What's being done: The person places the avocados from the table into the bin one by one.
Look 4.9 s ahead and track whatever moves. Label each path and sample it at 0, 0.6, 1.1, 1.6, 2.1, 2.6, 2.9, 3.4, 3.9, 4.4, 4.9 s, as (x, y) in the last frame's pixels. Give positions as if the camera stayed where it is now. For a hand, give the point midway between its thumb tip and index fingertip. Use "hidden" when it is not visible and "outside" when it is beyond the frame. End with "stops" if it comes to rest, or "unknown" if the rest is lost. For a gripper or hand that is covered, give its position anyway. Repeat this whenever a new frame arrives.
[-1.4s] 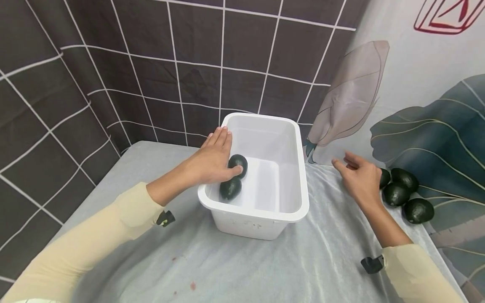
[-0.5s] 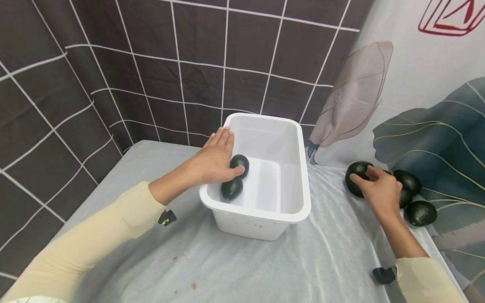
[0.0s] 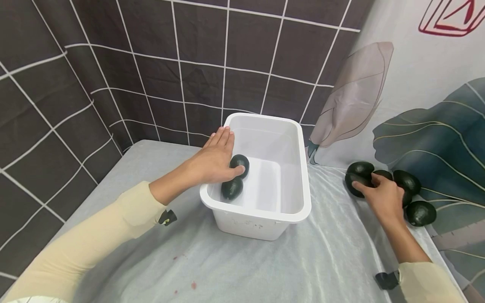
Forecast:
dark green avocado: (356, 184) (358, 182) (357, 183) (357, 182) (356, 177) (351, 171) (349, 167) (345, 161) (344, 153) (341, 145) (334, 139)
right hand: (371, 176) (367, 184) (366, 185) (366, 184) (364, 176) (358, 170) (355, 166) (350, 162) (350, 153) (345, 146) (336, 140)

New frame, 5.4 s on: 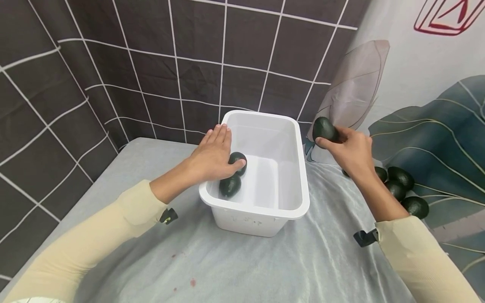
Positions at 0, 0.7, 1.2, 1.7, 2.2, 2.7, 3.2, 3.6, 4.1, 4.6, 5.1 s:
dark green avocado: (325, 131) (317, 124) (311, 122) (306, 119) (299, 118) (289, 120) (257, 164) stops
right hand: (329, 132) (321, 126) (315, 124) (309, 121) (301, 120) (293, 123) (292, 124) (295, 126) (300, 126) (305, 129) (311, 133)

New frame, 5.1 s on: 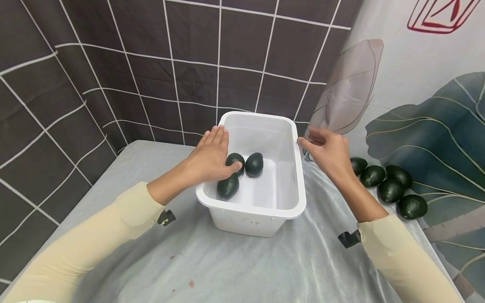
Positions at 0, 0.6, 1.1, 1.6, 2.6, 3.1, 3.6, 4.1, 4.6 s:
right hand: (307, 133) (313, 139) (320, 144) (326, 152) (352, 164) (370, 169) (387, 174) (408, 180) (423, 186)

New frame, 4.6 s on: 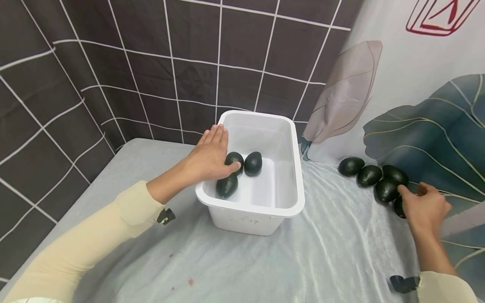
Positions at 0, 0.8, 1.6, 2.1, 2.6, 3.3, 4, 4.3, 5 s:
dark green avocado: (403, 207) (407, 205) (412, 202) (413, 195) (411, 184) (399, 174) (382, 161) (373, 156) (357, 152)
right hand: (419, 186) (416, 204) (420, 199) (425, 190) (420, 179) (406, 168) (388, 154) (381, 148) (363, 144)

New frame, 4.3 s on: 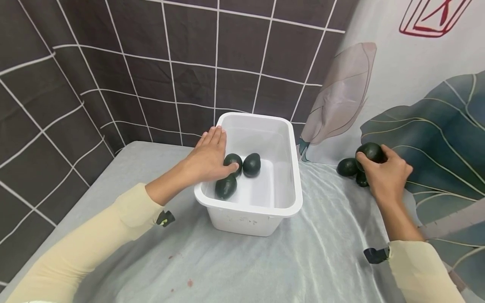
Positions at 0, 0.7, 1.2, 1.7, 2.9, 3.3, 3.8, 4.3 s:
dark green avocado: (370, 156) (353, 152) (344, 143) (332, 138) (303, 125) (293, 127) (282, 131) (268, 165)
right hand: (378, 148) (360, 144) (350, 135) (337, 129) (307, 118) (296, 120) (285, 124) (282, 125)

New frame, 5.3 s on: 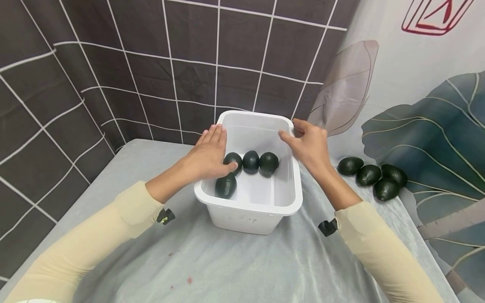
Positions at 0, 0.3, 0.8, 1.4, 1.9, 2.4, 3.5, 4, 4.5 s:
right hand: (290, 125) (294, 126) (301, 128) (307, 131) (312, 137) (319, 145) (344, 156) (360, 157) (375, 162)

